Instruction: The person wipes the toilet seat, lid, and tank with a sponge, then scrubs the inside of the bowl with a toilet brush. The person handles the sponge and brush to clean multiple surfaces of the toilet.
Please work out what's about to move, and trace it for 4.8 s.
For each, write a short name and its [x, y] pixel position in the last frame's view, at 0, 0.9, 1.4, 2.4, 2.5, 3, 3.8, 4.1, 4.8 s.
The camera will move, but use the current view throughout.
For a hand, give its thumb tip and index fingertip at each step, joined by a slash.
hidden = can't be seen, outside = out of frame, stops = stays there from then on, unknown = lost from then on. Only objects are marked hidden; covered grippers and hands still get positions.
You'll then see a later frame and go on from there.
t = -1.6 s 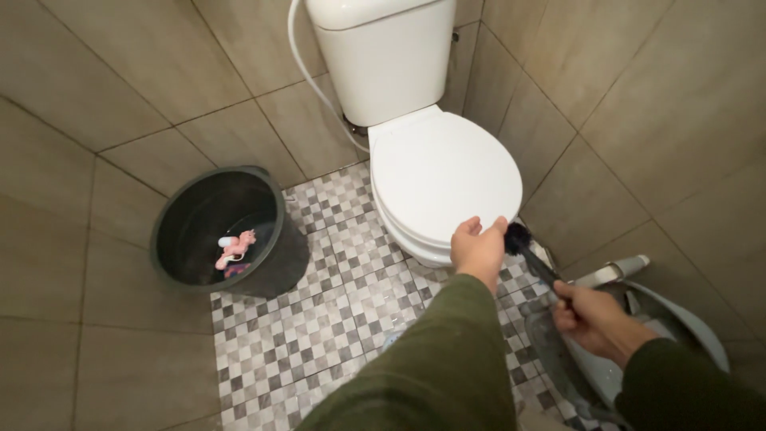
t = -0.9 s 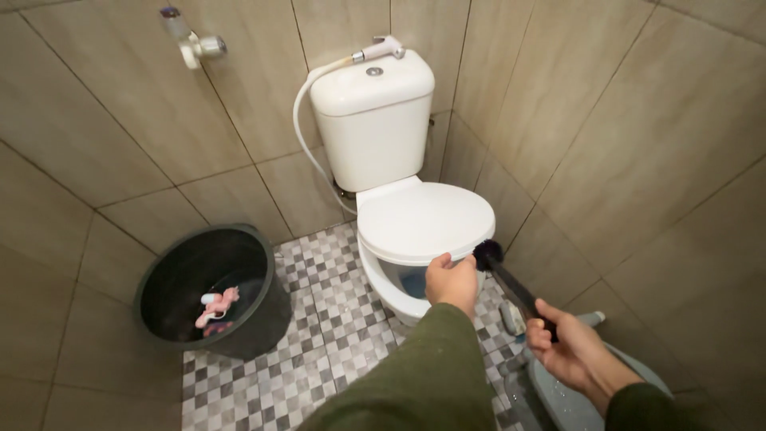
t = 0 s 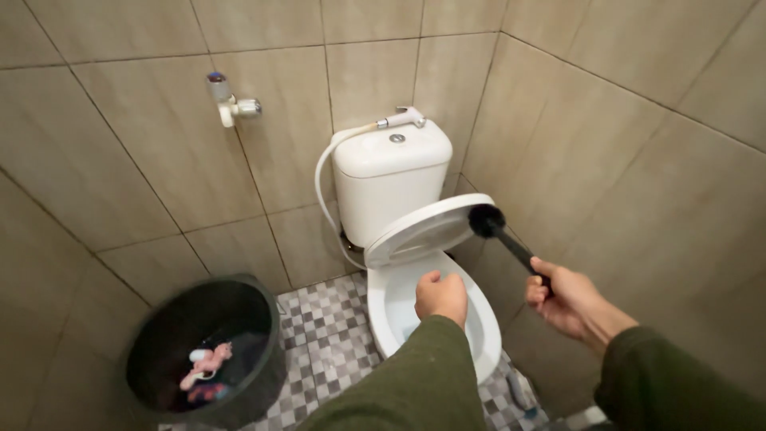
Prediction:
black toilet brush: [510, 244] [461, 170] [479, 197] [391, 303] [395, 305] [434, 334] [426, 358] [421, 356] [425, 345]
white toilet lid and seat: [427, 230] [418, 202] [375, 234] stops
left hand: [451, 281]/[435, 274] [407, 214]/[400, 214] [410, 230]/[398, 229] [405, 300]/[404, 298] [407, 303]/[406, 301] [418, 310]/[417, 311] [401, 291]/[401, 298] [400, 289]/[398, 296] [398, 296]/[395, 295]
right hand: [534, 261]/[539, 273] [472, 180]/[478, 189] [495, 217]/[491, 223] [407, 329]/[411, 346] [409, 333]/[416, 349] [440, 346]/[449, 357] [430, 363]/[434, 376] [429, 362]/[435, 373] [435, 353]/[441, 360]

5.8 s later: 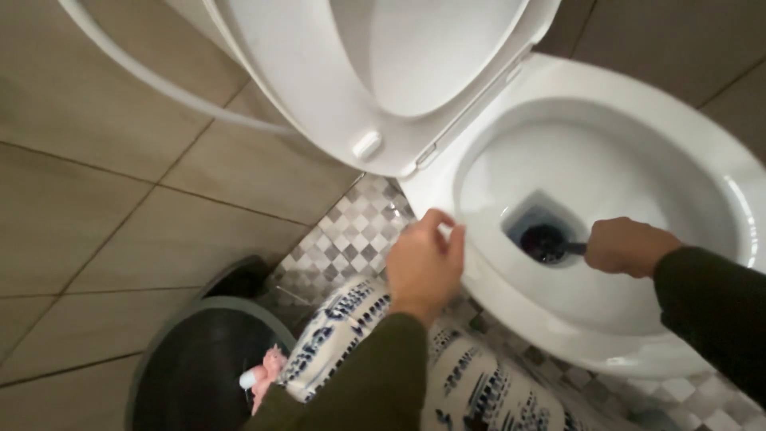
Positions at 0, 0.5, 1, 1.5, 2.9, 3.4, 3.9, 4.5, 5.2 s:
black toilet brush: [570, 248] [558, 247] [569, 244] [535, 241] [643, 254] [598, 263] [541, 169] [537, 300] [552, 264]
left hand: [461, 229]/[455, 229] [426, 255]/[415, 257] [420, 247]/[411, 249] [409, 230]/[400, 237] [438, 229]/[430, 236] [459, 226]/[448, 231] [479, 235]/[469, 241] [483, 223]/[473, 231] [506, 213]/[497, 219]
right hand: [598, 253]/[607, 262] [581, 261]/[594, 269] [577, 256]/[594, 272] [553, 261]/[572, 277] [709, 294]/[719, 294] [627, 288]/[639, 303] [577, 197]/[597, 200] [566, 316]/[598, 345] [564, 258]/[558, 275]

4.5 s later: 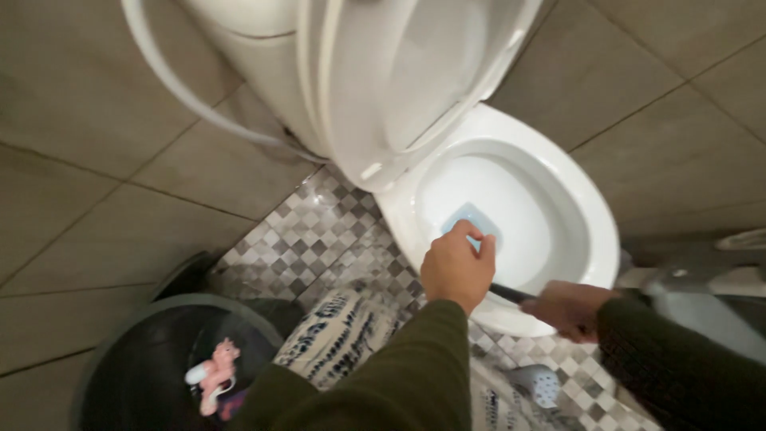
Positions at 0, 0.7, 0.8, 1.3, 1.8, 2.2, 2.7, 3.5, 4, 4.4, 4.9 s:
black toilet brush: [507, 293] [514, 263] [515, 265] hidden hidden hidden [492, 259] [495, 237] [491, 235] [484, 260] [497, 271]
left hand: [490, 239]/[479, 244] [502, 229]/[492, 233] [502, 232]/[492, 234] [505, 230]/[495, 229] [504, 229]/[495, 224] [493, 231]/[484, 228] [488, 230]/[479, 231] [474, 224]/[470, 226] [473, 231]/[469, 234] [467, 239]/[464, 239] [474, 237]/[468, 237]
right hand: [531, 305]/[552, 325] [522, 258]/[519, 272] [515, 257]/[516, 269] [486, 254]/[504, 269] [493, 259]/[507, 267] [492, 262]/[503, 273] [490, 263]/[502, 279] [511, 228]/[515, 234] [498, 232]/[508, 237] [489, 271]/[498, 279] [503, 290]/[514, 294]

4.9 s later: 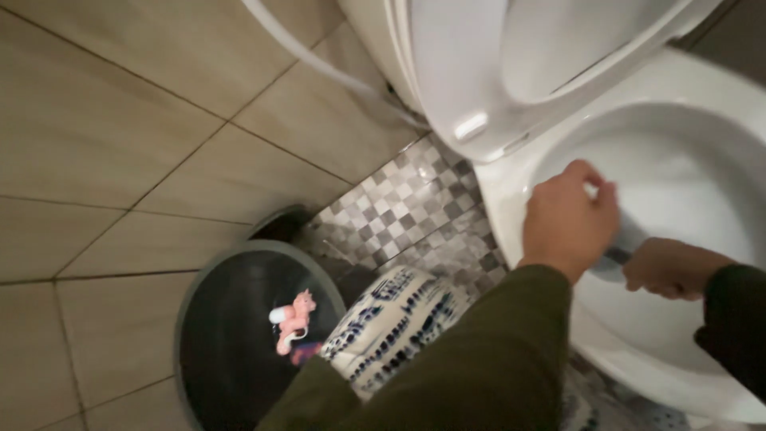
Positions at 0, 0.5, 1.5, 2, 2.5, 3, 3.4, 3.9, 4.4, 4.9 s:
black toilet brush: [616, 255] [628, 277] [636, 239] [629, 263] [643, 249] [618, 243] [514, 209] [667, 292] [592, 292] [655, 250]
left hand: [608, 186]/[597, 188] [616, 198]/[604, 203] [619, 229]/[611, 231] [626, 222]/[611, 220] [641, 201]/[627, 201] [614, 229]/[603, 232] [571, 218]/[558, 222] [561, 205]/[551, 211] [552, 221]/[543, 226] [615, 206]/[602, 212]
right hand: [622, 282]/[638, 290] [672, 309]/[672, 309] [679, 242]/[693, 247] [670, 289]/[637, 257] [644, 243]/[655, 247] [632, 253]/[643, 257] [619, 289]/[593, 265] [712, 320]/[720, 332] [618, 309]/[622, 327] [638, 249]/[647, 249]

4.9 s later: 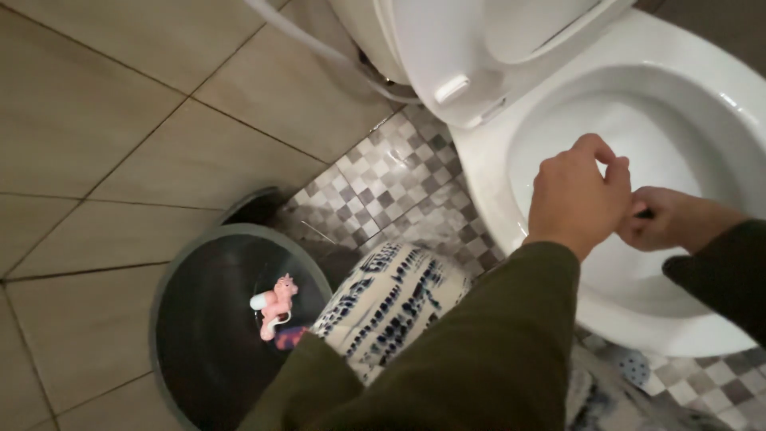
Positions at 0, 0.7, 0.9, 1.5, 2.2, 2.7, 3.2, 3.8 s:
black toilet brush: [642, 213] [638, 246] [620, 214] [613, 245] [716, 289] outside outside outside
left hand: [624, 160]/[608, 168] [630, 177]/[611, 179] [604, 189]/[592, 192] [612, 194]/[597, 194] outside outside outside outside
right hand: [624, 213]/[633, 212] [606, 253]/[615, 259] [599, 230]/[600, 224] [629, 268]/[633, 275] [752, 330]/[765, 339] outside outside outside

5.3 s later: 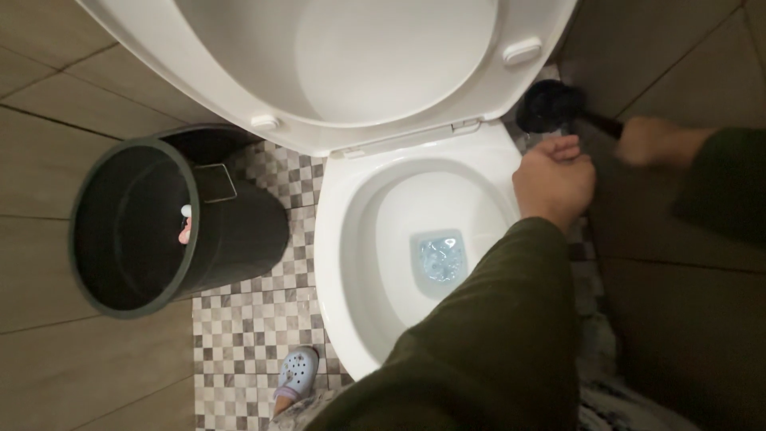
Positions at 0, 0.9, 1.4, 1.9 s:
black toilet brush: [584, 116] [575, 135] [569, 115] [570, 111]
right hand: [617, 152]/[635, 159] [605, 176]/[620, 183] [574, 160]/[606, 150] [593, 104]/[611, 109]

